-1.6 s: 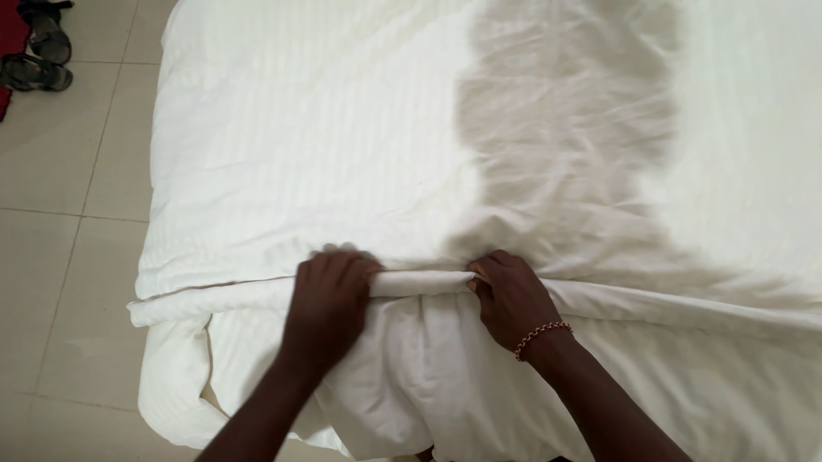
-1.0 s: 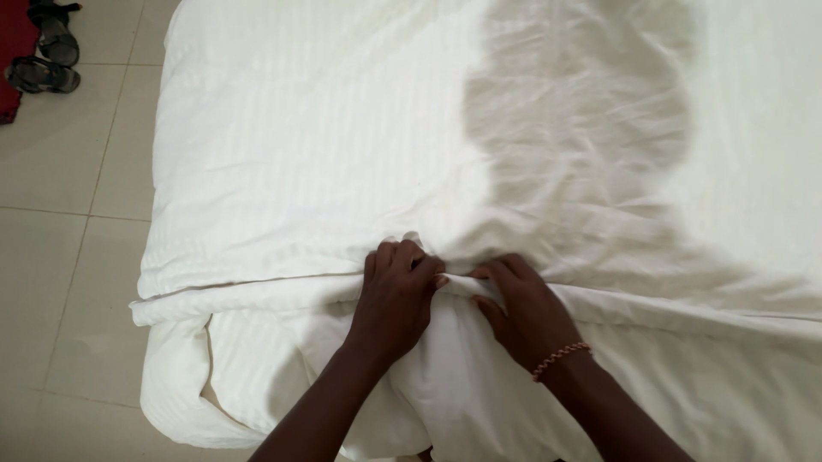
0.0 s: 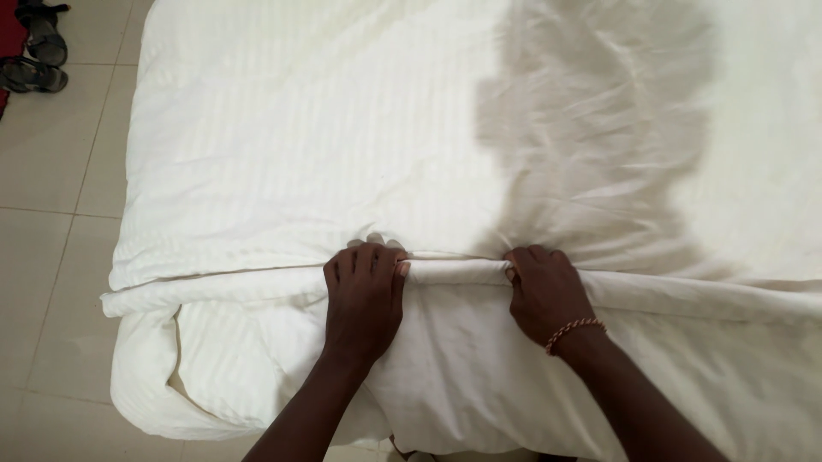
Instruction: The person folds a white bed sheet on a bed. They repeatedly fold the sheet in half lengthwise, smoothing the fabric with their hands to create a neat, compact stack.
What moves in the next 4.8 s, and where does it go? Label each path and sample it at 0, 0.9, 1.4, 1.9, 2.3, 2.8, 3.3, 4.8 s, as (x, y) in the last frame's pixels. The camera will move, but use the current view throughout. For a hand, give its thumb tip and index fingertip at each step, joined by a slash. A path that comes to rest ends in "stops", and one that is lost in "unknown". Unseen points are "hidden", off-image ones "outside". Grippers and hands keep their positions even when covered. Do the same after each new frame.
white striped bed sheet: (462, 231) (496, 229) (519, 227) (561, 222) (566, 216) (576, 217) (571, 210) (594, 195)
left hand: (407, 267)/(401, 257) (481, 248)/(474, 246) (487, 248)/(483, 243) (563, 273)/(557, 258) (567, 257)/(556, 250) (549, 247)/(541, 245) (565, 255)/(552, 242) (593, 243)/(540, 235)
right hand: (512, 274)/(508, 266) (564, 289)/(564, 265) (591, 273)/(584, 257) (584, 261)/(580, 255) (574, 260)/(575, 250) (629, 281)/(633, 264) (616, 244)/(618, 247) (678, 240)/(677, 241)

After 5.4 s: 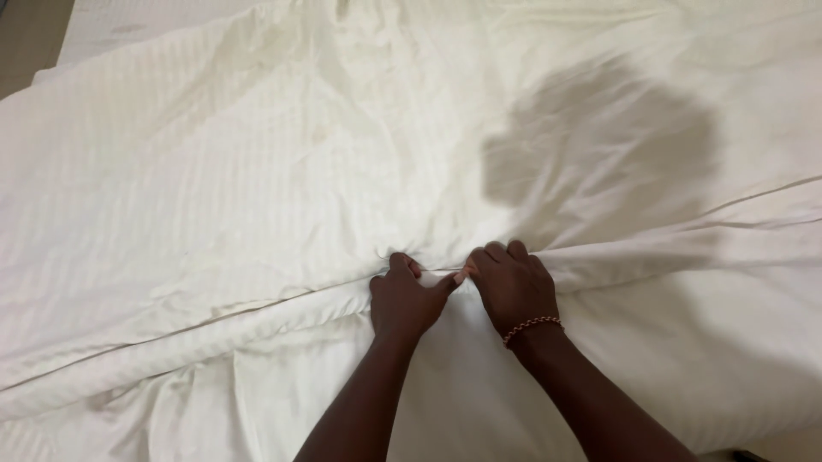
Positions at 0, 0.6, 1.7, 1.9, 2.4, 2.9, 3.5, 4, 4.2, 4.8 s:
white striped bed sheet: (417, 237) (424, 232) (448, 224) (450, 225) (447, 226) (458, 216) (454, 215) (457, 215) (465, 213) (470, 210)
left hand: (459, 275)/(414, 275) (463, 275)/(416, 269) (492, 267)/(415, 264) (491, 267)/(410, 263) (506, 255)/(420, 265) (520, 264)/(425, 270) (514, 257)/(428, 259) (535, 239)/(415, 255) (539, 242)/(418, 257) (546, 237)/(419, 259)
right hand: (471, 270)/(478, 271) (513, 271)/(522, 269) (517, 265)/(523, 267) (533, 274)/(540, 266) (527, 249)/(538, 253) (548, 259)/(555, 246) (554, 242)/(564, 244) (552, 246)/(564, 249) (565, 253)/(576, 251) (592, 235)/(601, 237)

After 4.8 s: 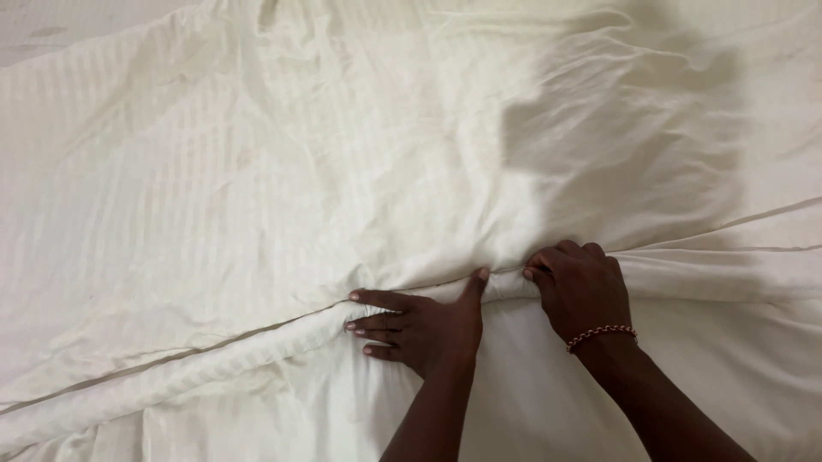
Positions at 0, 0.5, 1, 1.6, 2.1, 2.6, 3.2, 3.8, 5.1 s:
white striped bed sheet: (405, 244) (421, 242) (428, 232) (414, 227) (420, 234) (443, 224) (465, 217) stops
right hand: (527, 270)/(536, 271) (532, 273)/(542, 275) (563, 276)/(570, 273) (562, 279)/(559, 268) (561, 282)/(548, 263) (561, 268)/(553, 262) (558, 277)/(553, 266) (600, 271)/(594, 256) (623, 246)/(626, 244)

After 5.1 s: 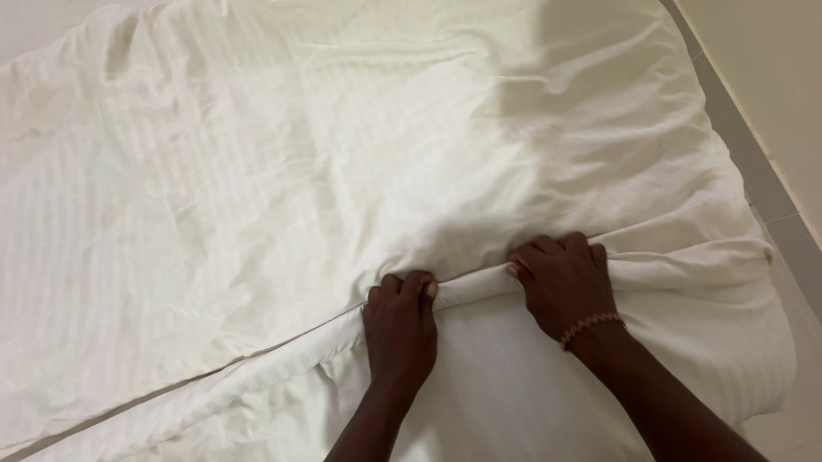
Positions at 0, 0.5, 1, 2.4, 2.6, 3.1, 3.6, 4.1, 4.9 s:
left hand: (431, 286)/(430, 285) (467, 283)/(460, 268) (463, 269)/(457, 262) (503, 284)/(500, 263) (501, 282)/(499, 265) (504, 279)/(500, 263) (499, 277)/(495, 260) (500, 282)/(497, 265) (503, 283)/(501, 265)
right hand: (513, 267)/(518, 264) (500, 260)/(511, 261) (519, 272)/(528, 258) (549, 258)/(559, 250) (564, 276)/(576, 255) (593, 240)/(594, 236) (600, 254)/(601, 242) (651, 237)/(646, 230) (703, 235)/(700, 230)

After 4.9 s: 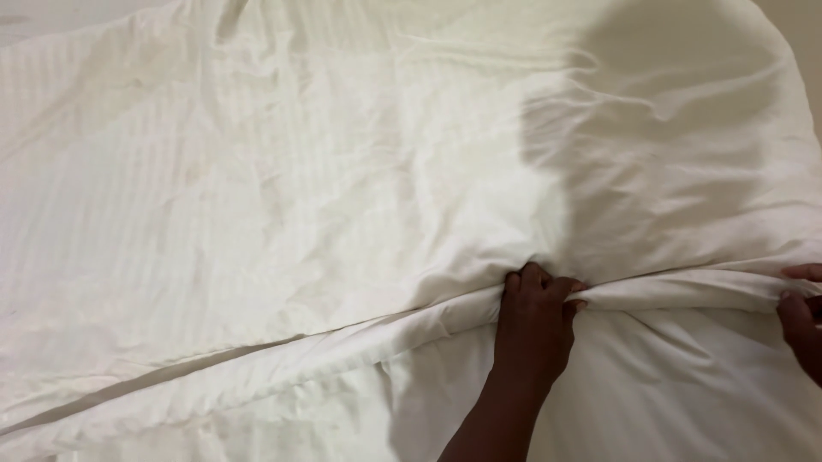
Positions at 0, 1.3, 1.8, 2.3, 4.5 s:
white striped bed sheet: (411, 250) (421, 252) (413, 248) (404, 244) (308, 278)
left hand: (580, 305)/(579, 287) (588, 305)/(589, 286) (588, 303)/(590, 284) (584, 299)/(586, 278) (391, 336)/(390, 331)

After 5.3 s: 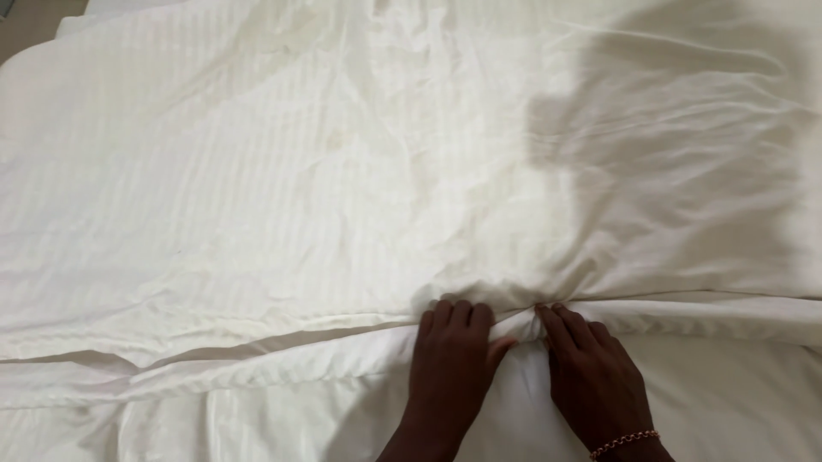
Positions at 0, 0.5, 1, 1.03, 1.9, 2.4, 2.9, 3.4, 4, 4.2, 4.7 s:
white striped bed sheet: (430, 257) (422, 263) (418, 267) (418, 267) (412, 268) (415, 268) (409, 269) (404, 283) (397, 284) (390, 284) (360, 280)
left hand: (514, 344)/(489, 321) (464, 332)/(457, 328) (468, 326)/(449, 319) (467, 329)/(448, 320) (387, 348)/(390, 332) (411, 331)/(397, 333) (405, 348)/(383, 336) (327, 392)/(321, 368) (325, 360)/(318, 357) (332, 355)/(316, 362) (330, 345)/(312, 356)
right hand: (563, 355)/(544, 307) (557, 352)/(542, 308) (521, 365)/(498, 311) (520, 366)/(497, 311) (523, 366)/(506, 305) (531, 372)/(504, 310) (452, 393)/(449, 317) (431, 406)/(433, 325) (431, 398)/(436, 320) (433, 392)/(437, 315) (430, 384)/(419, 316)

